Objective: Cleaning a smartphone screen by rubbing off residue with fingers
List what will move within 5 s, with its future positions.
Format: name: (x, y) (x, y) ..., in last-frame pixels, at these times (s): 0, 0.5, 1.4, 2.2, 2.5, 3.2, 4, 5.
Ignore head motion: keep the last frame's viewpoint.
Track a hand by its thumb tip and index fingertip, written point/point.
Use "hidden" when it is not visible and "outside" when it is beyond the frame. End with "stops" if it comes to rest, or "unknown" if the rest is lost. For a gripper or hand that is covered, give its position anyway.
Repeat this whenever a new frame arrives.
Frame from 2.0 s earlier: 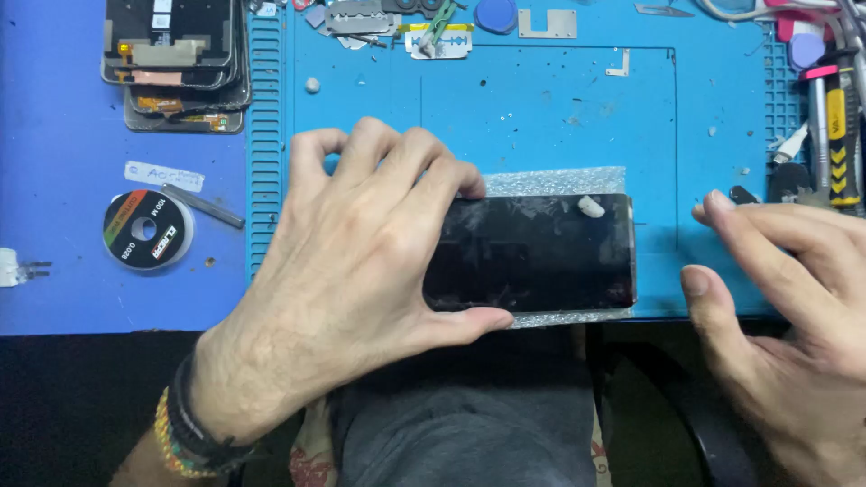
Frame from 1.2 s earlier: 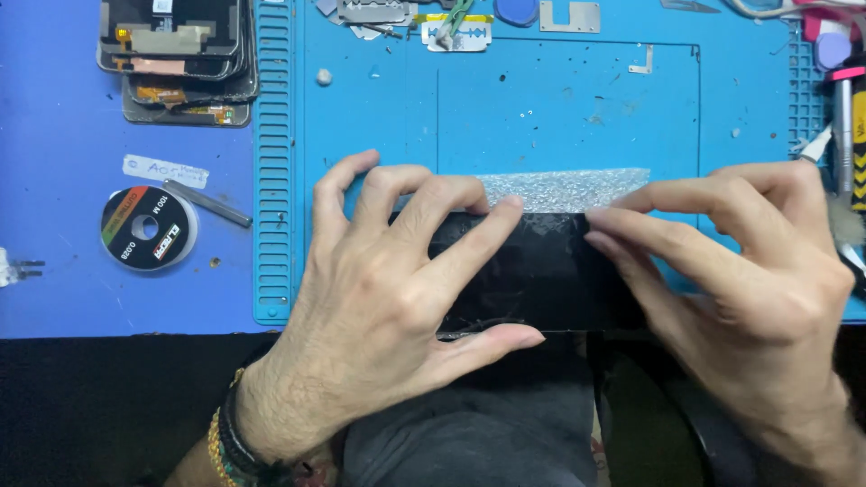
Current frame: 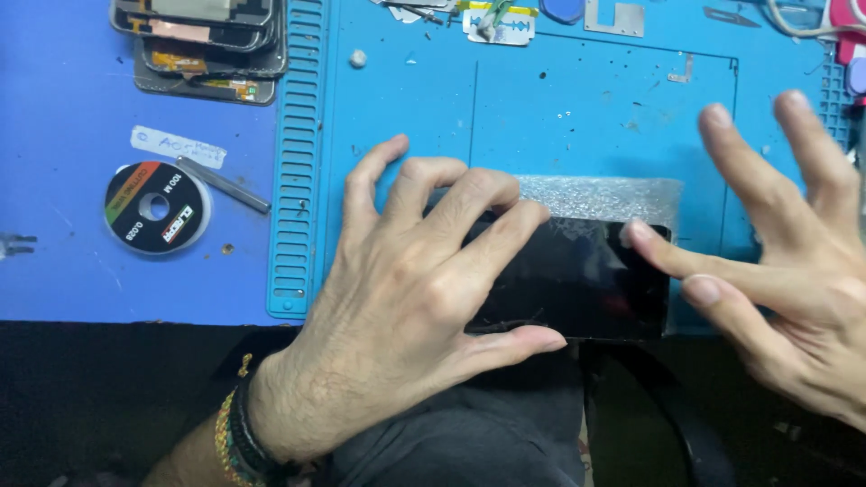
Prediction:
small whitish lump of glue residue: (628, 234) (627, 232) (625, 222) hidden hidden (623, 240) (616, 233) (593, 228)
right hand: (698, 272)/(641, 226) (697, 265)/(629, 224) (675, 265)/(611, 228) (648, 258)/(591, 214) (654, 259)/(592, 219) (694, 273)/(630, 236) (697, 260)/(625, 227) (681, 263)/(606, 225)

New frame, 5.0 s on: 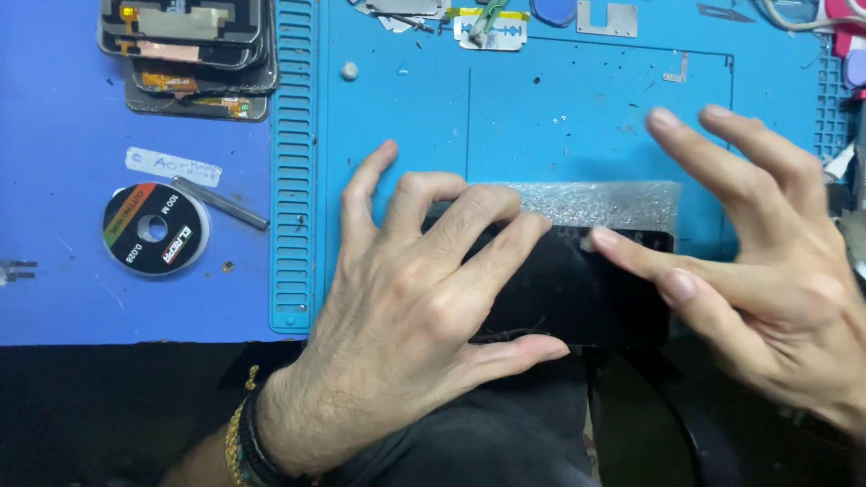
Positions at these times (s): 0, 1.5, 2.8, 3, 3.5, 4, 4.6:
left hand: (560, 353)/(536, 217) (572, 359)/(540, 229) (567, 362)/(527, 189) (565, 364)/(525, 191) stops
right hand: (676, 271)/(602, 233) (661, 281)/(593, 234) (641, 268)/(579, 228) (606, 263)/(546, 223) (620, 281)/(560, 228) (644, 283)/(569, 241) (689, 304)/(608, 253)

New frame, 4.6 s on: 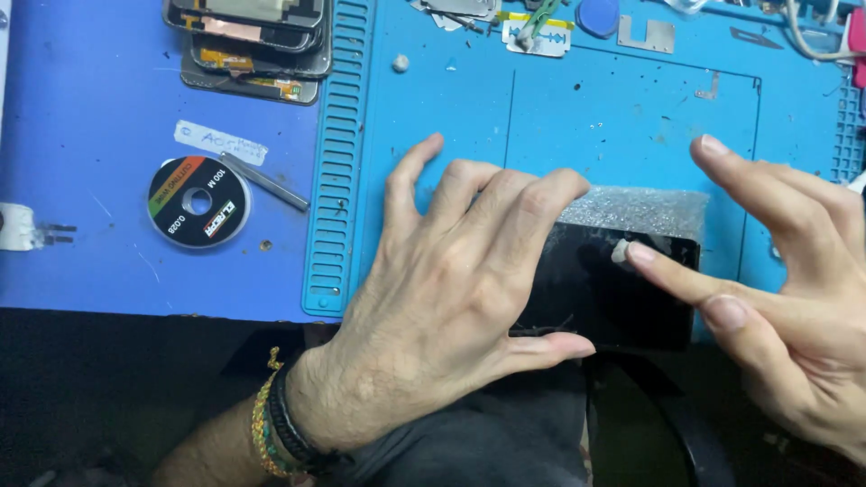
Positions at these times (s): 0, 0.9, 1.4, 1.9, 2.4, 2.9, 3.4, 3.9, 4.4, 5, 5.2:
small whitish lump of glue residue: (620, 252) (605, 250) (610, 247) (600, 245) (589, 244) (579, 242) (590, 243) (600, 249) (598, 248) (617, 263) (614, 259)
right hand: (722, 299)/(640, 249) (684, 271)/(614, 240) (687, 272)/(617, 234) (632, 253)/(570, 217) (633, 258)/(569, 217) (627, 261)/(573, 228) (651, 269)/(593, 232) (666, 284)/(608, 245) (661, 285)/(604, 242) (692, 327)/(629, 266) (631, 269)/(584, 214)

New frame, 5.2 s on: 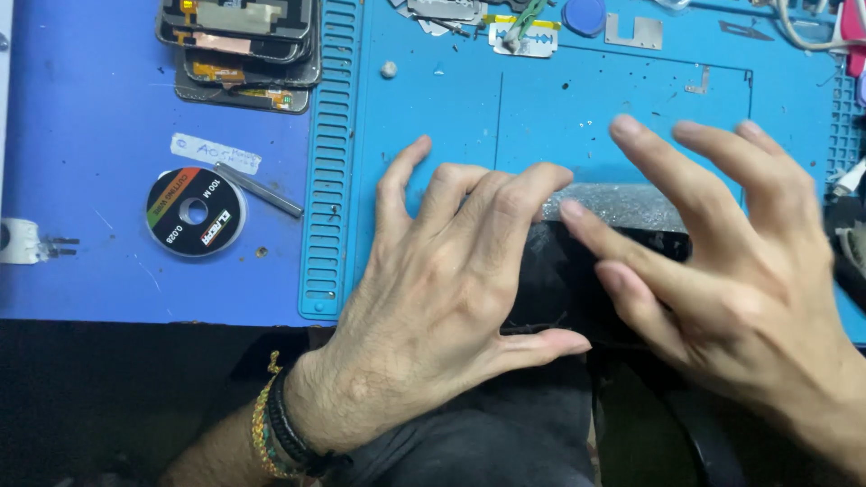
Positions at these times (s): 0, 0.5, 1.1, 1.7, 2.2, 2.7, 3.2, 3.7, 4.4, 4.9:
black smartphone screen: (567, 280) (564, 281) (565, 285) (564, 288) (562, 287) (567, 286) (570, 285) (572, 279) (580, 275) (586, 275)
small whitish lump of glue residue: (595, 256) (587, 248) (579, 242) (578, 246) (575, 245) (583, 243) (591, 247) (618, 258) stops
left hand: (587, 354)/(554, 177) (584, 353)/(552, 179) (582, 354)/(552, 186) (588, 359)/(555, 185) (587, 357)/(553, 186) (586, 360)/(560, 184) (593, 354)/(561, 184) (593, 356)/(562, 176) (596, 352)/(572, 172) (605, 348)/(573, 175)
right hand: (612, 266)/(565, 213) (647, 274)/(592, 230) (608, 261)/(575, 207) (607, 279)/(590, 226) (607, 279)/(587, 228) (617, 285)/(595, 237) (630, 301)/(596, 246) (747, 322)/(689, 257) (659, 284)/(645, 281) (607, 292)/(612, 246)

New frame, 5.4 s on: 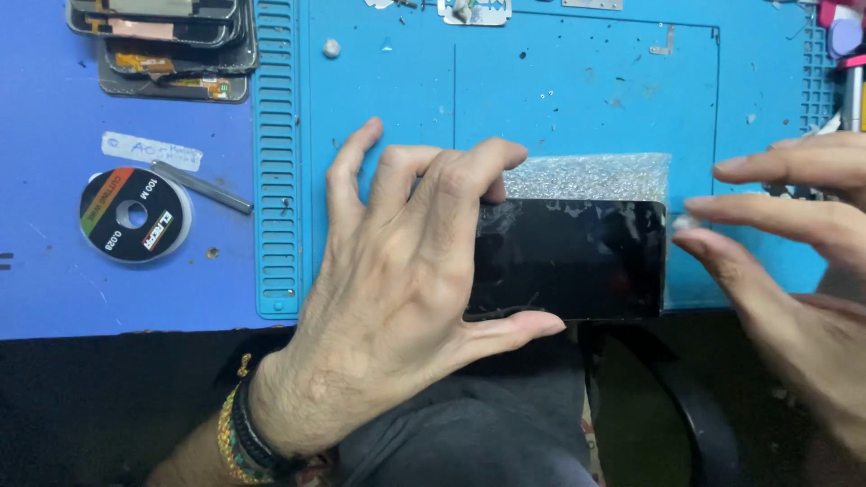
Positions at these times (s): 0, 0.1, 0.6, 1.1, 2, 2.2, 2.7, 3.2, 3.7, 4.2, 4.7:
small whitish lump of glue residue: (685, 223) (634, 222) (587, 231) (582, 248) (566, 227) (573, 228) (556, 234) (556, 212) (549, 214) (563, 219) (569, 212)
right hand: (690, 229)/(698, 195) (642, 214)/(645, 198) (619, 262)/(585, 203) (613, 295)/(592, 243) (594, 280)/(584, 218) (596, 266)/(583, 212) (557, 308)/(571, 225) (651, 248)/(658, 150) (574, 276)/(558, 207) (600, 283)/(574, 213) (604, 278)/(580, 199)

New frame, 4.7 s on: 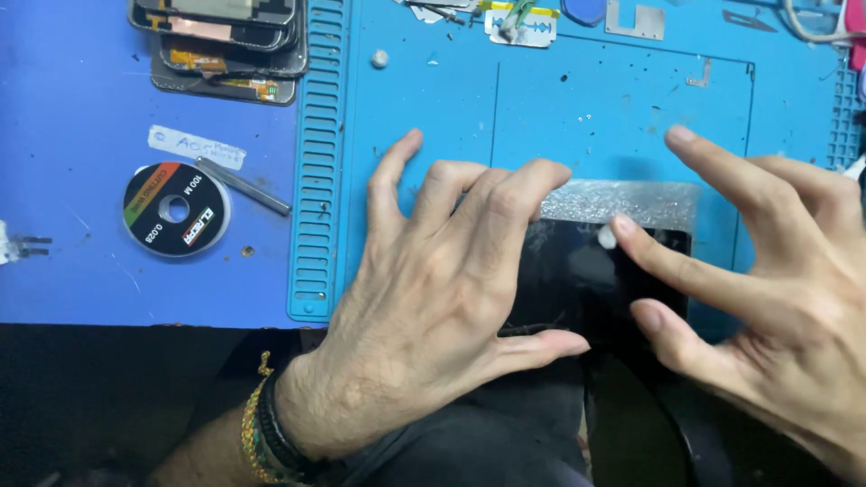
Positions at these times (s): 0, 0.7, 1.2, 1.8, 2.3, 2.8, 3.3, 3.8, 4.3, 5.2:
black smartphone screen: (562, 279) (567, 279) (563, 279) (570, 280) (572, 282) (574, 280) (575, 281) (609, 298) (613, 302) (571, 284)
small whitish lump of glue residue: (608, 237) (615, 241) (627, 244) hidden hidden hidden hidden hidden hidden (640, 252)
left hand: (584, 355)/(554, 173) (587, 358)/(554, 176) (585, 356)/(558, 175) (588, 354)/(556, 173) (588, 356)/(557, 175) (592, 357)/(559, 175) (589, 355)/(562, 173) (613, 372)/(592, 182) (611, 371)/(603, 174) (588, 363)/(570, 172)
right hand: (636, 303)/(618, 224) (681, 291)/(658, 220) (661, 311)/(635, 243) (632, 295)/(605, 221) (640, 286)/(605, 221) (641, 294)/(604, 220) (649, 292)/(606, 223) (680, 302)/(635, 222) (663, 310)/(644, 230) (670, 312)/(666, 246)

